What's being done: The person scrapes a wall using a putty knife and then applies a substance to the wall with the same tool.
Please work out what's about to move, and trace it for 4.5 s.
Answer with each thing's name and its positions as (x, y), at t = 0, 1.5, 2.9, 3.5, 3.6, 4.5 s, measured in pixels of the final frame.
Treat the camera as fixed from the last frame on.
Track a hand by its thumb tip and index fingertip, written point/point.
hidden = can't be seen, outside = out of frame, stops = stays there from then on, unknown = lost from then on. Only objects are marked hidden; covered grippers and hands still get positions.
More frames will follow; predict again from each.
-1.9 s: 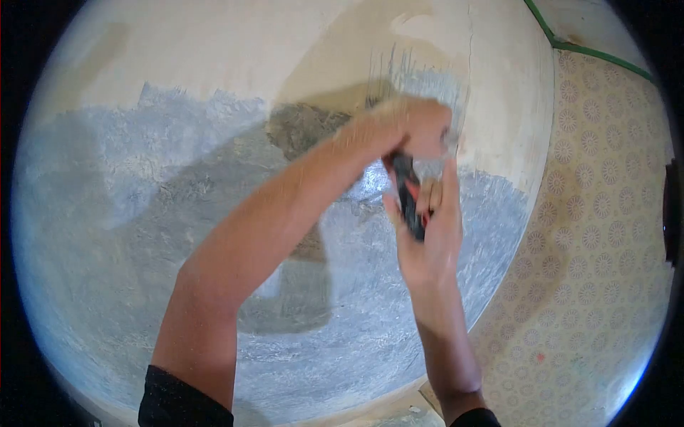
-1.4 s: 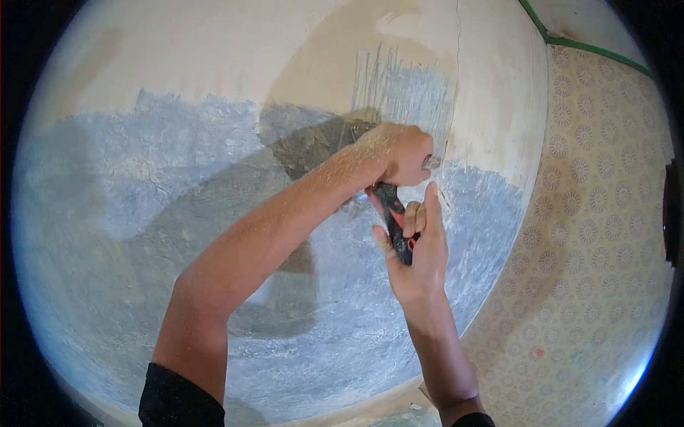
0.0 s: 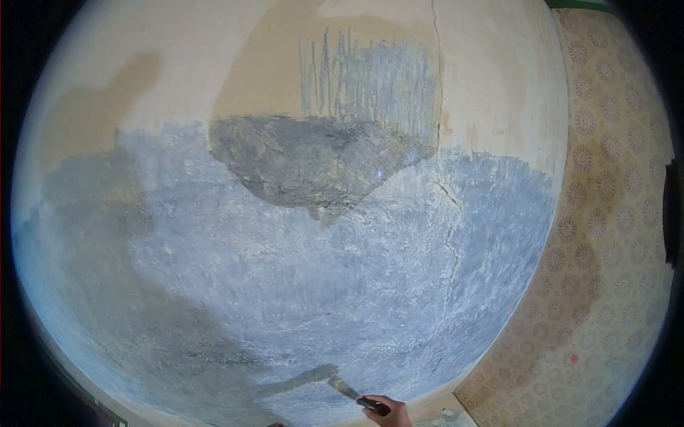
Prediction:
putty knife with black and red handle: hidden hidden (327, 163) (325, 134) (323, 87) (334, 76)
small rolled grey piece of sandpaper: hidden hidden (249, 312) (235, 320) (234, 317) (233, 337)

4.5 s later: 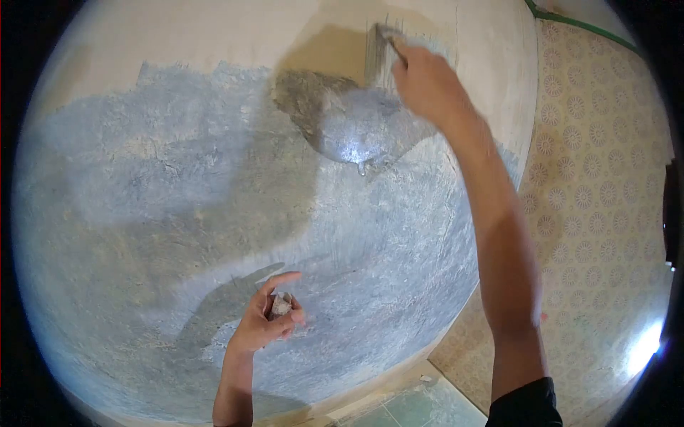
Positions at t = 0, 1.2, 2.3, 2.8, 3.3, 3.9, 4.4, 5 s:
putty knife with black and red handle: (400, 57) (409, 116) (423, 113) (442, 72) (449, 137) (456, 118) (458, 104) (455, 117)
small rolled grey piece of sandpaper: (280, 306) (289, 323) (292, 342) (292, 345) (305, 345) (327, 333) (343, 325) (336, 327)
left hand: (303, 315)/(300, 278) (303, 327)/(304, 302) (305, 347)/(310, 330) (305, 347)/(308, 333) (314, 346)/(317, 334) (339, 334)/(341, 324) (356, 326)/(357, 316) (348, 329)/(349, 317)
right hand: (403, 66)/(399, 54) (406, 112)/(408, 112) (423, 104)/(423, 96) (437, 79)/(435, 64) (449, 131)/(449, 115) (459, 118)/(455, 113) (456, 113)/(453, 116) (454, 123)/(454, 113)

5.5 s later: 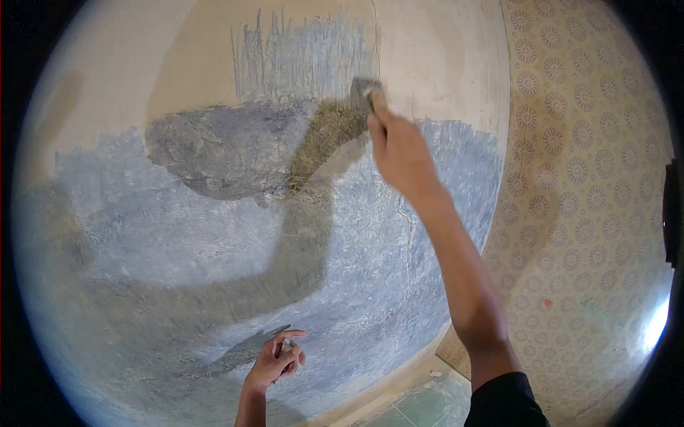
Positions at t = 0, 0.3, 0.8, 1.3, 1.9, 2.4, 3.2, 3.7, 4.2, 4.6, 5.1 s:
putty knife with black and red handle: (376, 112) (375, 105) (380, 68) (376, 81) (374, 69) (379, 32) (401, 376) (348, 381) (329, 391) (314, 399) (282, 417)
small rolled grey piece of sandpaper: (289, 347) (293, 341) (294, 340) (292, 343) (291, 344) (290, 347) (260, 424) (305, 396) hidden hidden hidden
left hand: (300, 349)/(304, 337) (306, 341)/(309, 330) (309, 345)/(313, 328) (306, 344)/(308, 328) (306, 347)/(310, 328) (304, 351)/(306, 331) (266, 420)/(266, 413) (321, 393)/(313, 386) unknown
right hand: (376, 110)/(380, 96) (374, 105)/(377, 99) (377, 88)/(379, 81) (376, 77)/(377, 65) (374, 65)/(376, 52) (371, 39)/(371, 36) (395, 381)/(396, 366) (348, 392)/(344, 374) unknown

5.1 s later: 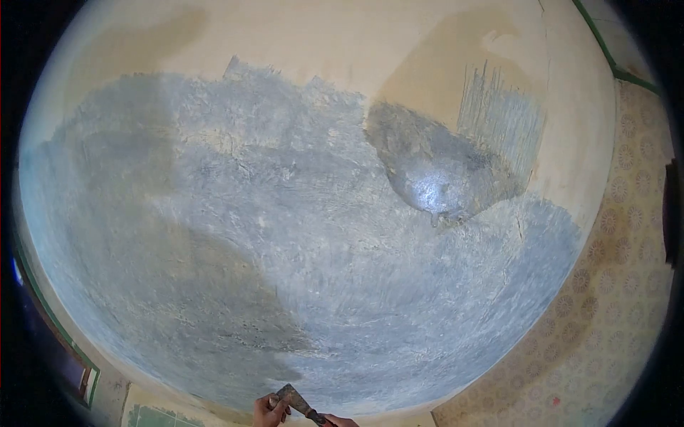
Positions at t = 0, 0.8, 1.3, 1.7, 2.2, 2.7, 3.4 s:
putty knife with black and red handle: (309, 412) (290, 414) (308, 398) (312, 383) (402, 292) (432, 265) (380, 311)
small rolled grey piece of sandpaper: hidden (251, 394) (268, 398) (301, 375) (392, 294) (446, 274) (241, 420)
left hand: (284, 399)/(285, 407) (258, 388)/(258, 400) (277, 393)/(281, 403) (301, 389)/(307, 391) (411, 300)/(418, 281) (447, 270)/(468, 254) (252, 416)/(248, 410)
right hand: outside/(316, 418) outside/(297, 425) (317, 416)/(317, 405) (324, 405)/(320, 386) (402, 324)/(411, 296) (415, 298)/(430, 277) (373, 329)/(378, 319)

